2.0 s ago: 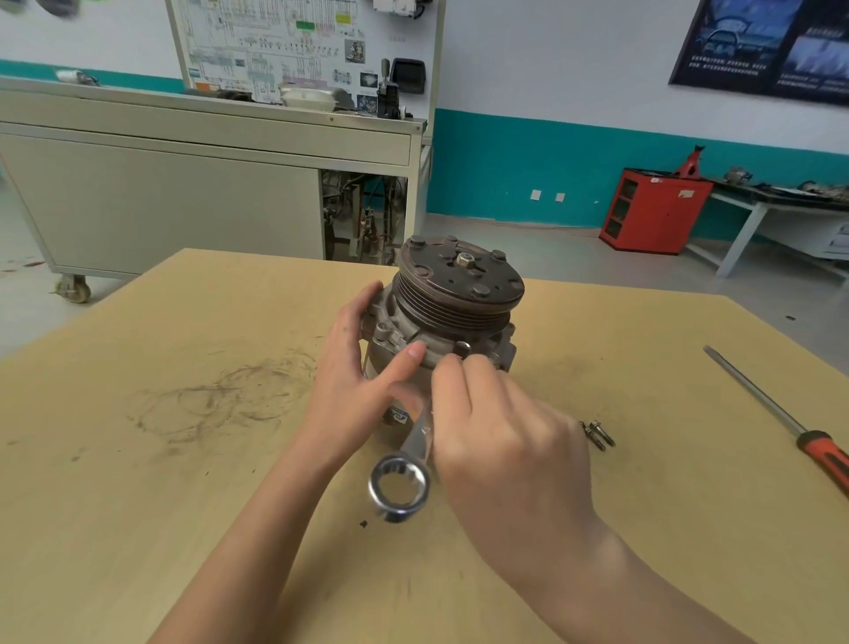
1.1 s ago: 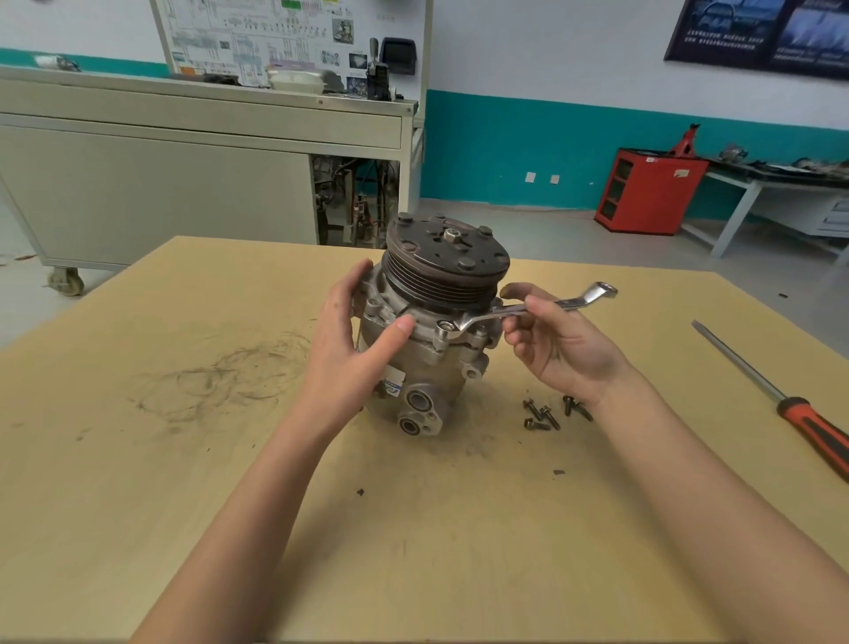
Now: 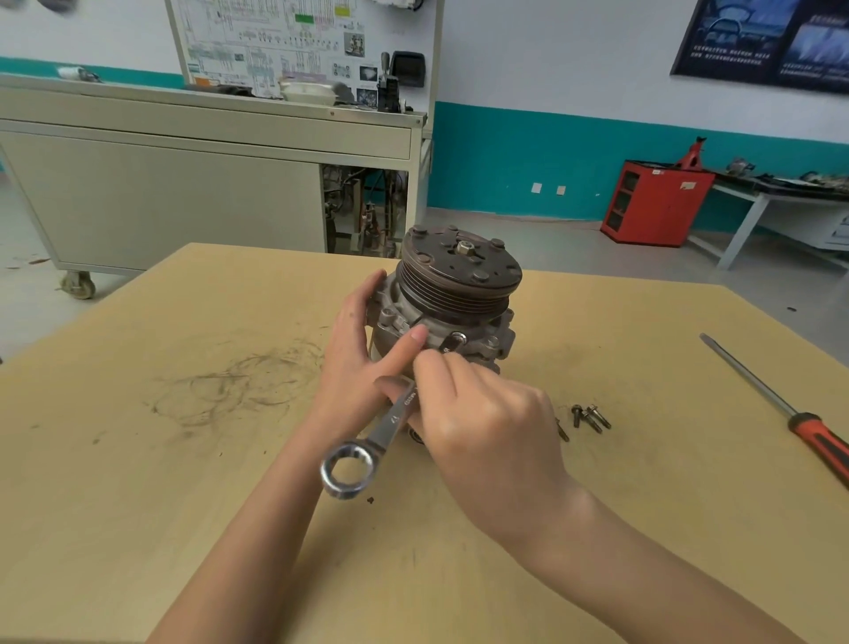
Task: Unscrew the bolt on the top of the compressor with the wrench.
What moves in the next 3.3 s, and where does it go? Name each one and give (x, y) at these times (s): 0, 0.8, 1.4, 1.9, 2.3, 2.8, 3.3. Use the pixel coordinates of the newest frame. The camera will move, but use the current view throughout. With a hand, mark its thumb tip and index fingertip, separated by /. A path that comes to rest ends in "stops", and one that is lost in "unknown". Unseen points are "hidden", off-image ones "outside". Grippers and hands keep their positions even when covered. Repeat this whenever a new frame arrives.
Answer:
silver double-ended ring wrench: (406, 402) (580, 289) (453, 430) (531, 315) (592, 294) (416, 413) (556, 313)
right hand: (396, 361)/(438, 363) (534, 274)/(512, 288) (418, 378)/(450, 366) (531, 302)/(502, 303) (533, 273)/(519, 293) (399, 367)/(441, 367) (558, 293)/(531, 310)

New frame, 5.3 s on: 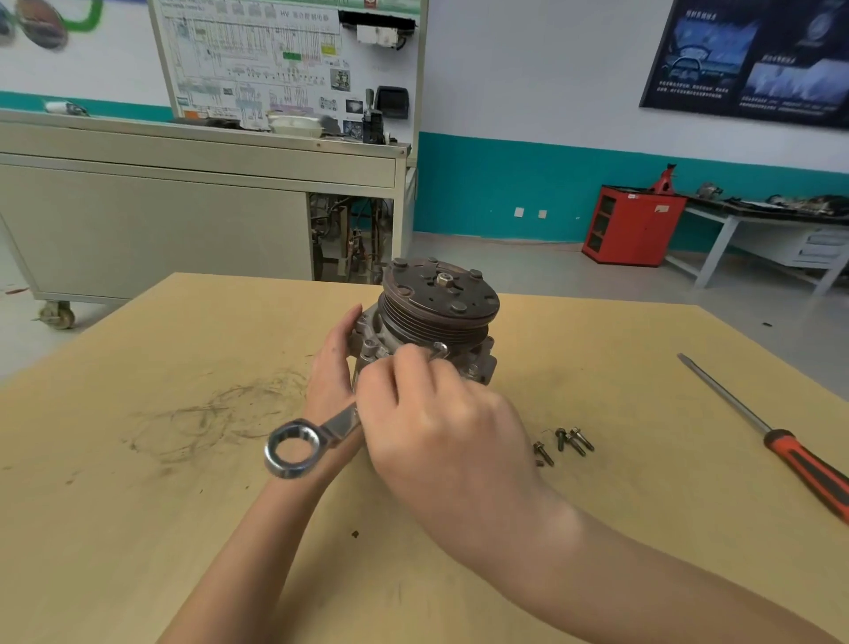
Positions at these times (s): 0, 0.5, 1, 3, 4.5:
silver double-ended ring wrench: (371, 402) (349, 401) (474, 455) (387, 469) (419, 440)
right hand: (401, 371)/(395, 365) (387, 396)/(378, 388) (434, 411)/(442, 392) (396, 416)/(406, 446) (413, 391)/(428, 380)

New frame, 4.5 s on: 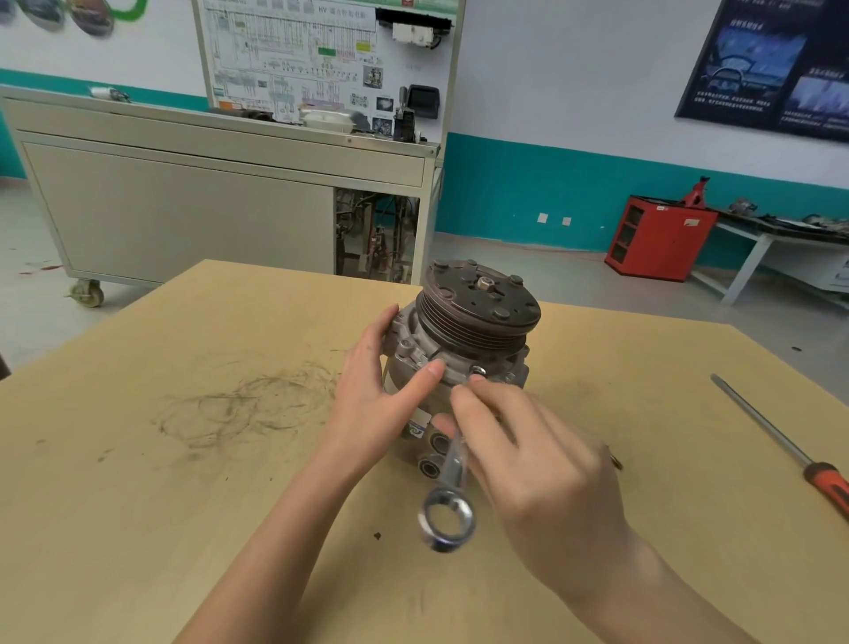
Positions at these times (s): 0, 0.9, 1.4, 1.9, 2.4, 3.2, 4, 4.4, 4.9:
silver double-ended ring wrench: (458, 449) (632, 358) (508, 469) (606, 348) (427, 440) (572, 428) (549, 459) (573, 376) (505, 444)
right hand: (454, 398)/(468, 387) (571, 347)/(550, 339) (473, 410)/(477, 395) (590, 331)/(551, 341) (451, 403)/(465, 381) (527, 381)/(522, 364) (513, 415)/(505, 395) (550, 378)/(529, 358) (491, 392)/(507, 406)

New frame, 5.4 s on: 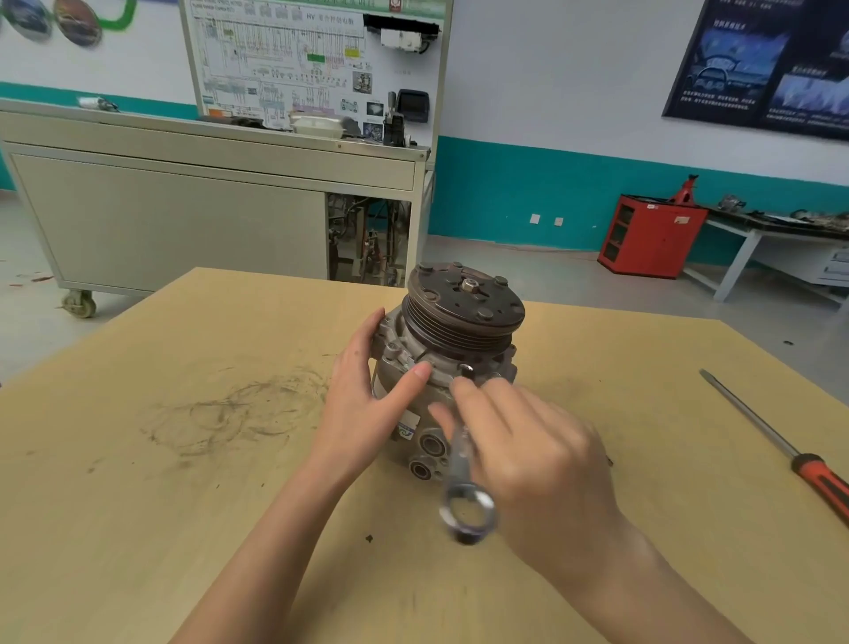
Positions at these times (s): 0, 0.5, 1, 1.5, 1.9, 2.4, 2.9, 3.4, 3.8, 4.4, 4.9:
silver double-ended ring wrench: (462, 441) (554, 371) (509, 427) (414, 458) (565, 438) (581, 358) (427, 447) (560, 366) (560, 408) (567, 377) (595, 383)
right hand: (448, 394)/(464, 392) (531, 374)/(518, 357) (478, 380)/(480, 377) (434, 421)/(437, 399) (506, 407)/(481, 401) (549, 343)/(523, 349) (426, 395)/(450, 404) (533, 361)/(511, 349) (505, 369)/(503, 374) (537, 375)/(513, 363) (523, 360)/(504, 363)

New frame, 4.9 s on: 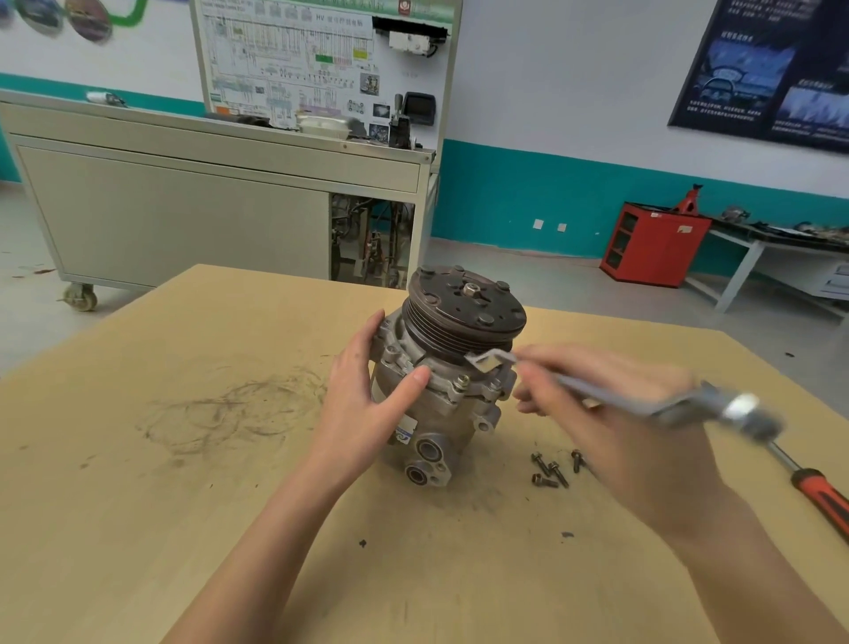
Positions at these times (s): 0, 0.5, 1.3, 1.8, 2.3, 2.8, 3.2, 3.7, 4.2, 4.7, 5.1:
silver double-ended ring wrench: (597, 393) (468, 468) (569, 353) (488, 450) (579, 427) (603, 350) (472, 470) (551, 353) (504, 459) (572, 388) (611, 346)
right hand: (524, 368)/(504, 371) (449, 410)/(467, 400) (550, 337)/(521, 343) (469, 386)/(484, 417) (527, 406)/(503, 392) (553, 322)/(518, 345) (447, 401)/(474, 429) (538, 334)/(509, 346) (469, 384)/(491, 422) (530, 377)/(517, 369) (562, 311)/(532, 335)

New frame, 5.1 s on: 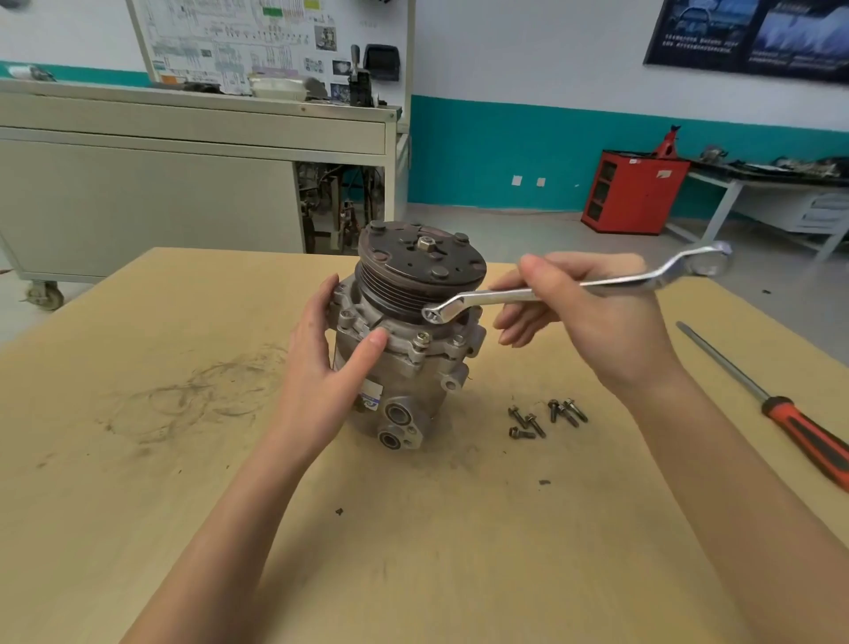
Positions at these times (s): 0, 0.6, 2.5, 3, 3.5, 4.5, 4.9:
silver double-ended ring wrench: (568, 288) (454, 445) (465, 352) (327, 382) (486, 424) (483, 414) (509, 307)
right hand: (516, 255)/(487, 284) (417, 371)/(429, 387) (419, 271)/(387, 354) (249, 345)/(307, 349) (397, 368)/(417, 403) (441, 374)/(438, 382) (487, 299)/(469, 298)

